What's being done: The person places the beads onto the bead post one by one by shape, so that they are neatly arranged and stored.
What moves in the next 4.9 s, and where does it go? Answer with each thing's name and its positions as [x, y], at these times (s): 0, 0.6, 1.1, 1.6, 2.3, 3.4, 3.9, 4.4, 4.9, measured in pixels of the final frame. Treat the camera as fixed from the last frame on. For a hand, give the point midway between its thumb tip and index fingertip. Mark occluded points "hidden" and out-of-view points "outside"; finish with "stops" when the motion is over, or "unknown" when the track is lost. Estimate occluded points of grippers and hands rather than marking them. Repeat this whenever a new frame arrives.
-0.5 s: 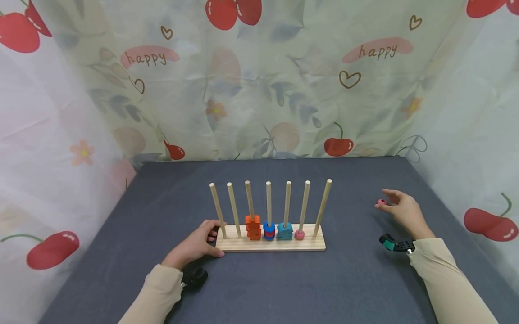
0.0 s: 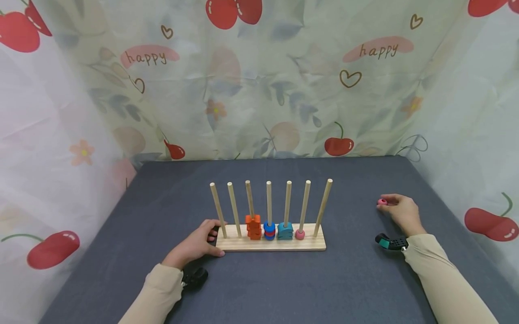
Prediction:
pink round bead: [382, 202] [376, 188] [355, 171] [328, 169] [308, 181] [301, 220] [299, 230] [300, 229] hidden
right hand: [374, 200] [369, 184] [348, 170] [326, 170] [305, 181] [300, 221] [299, 228] [299, 229] unknown

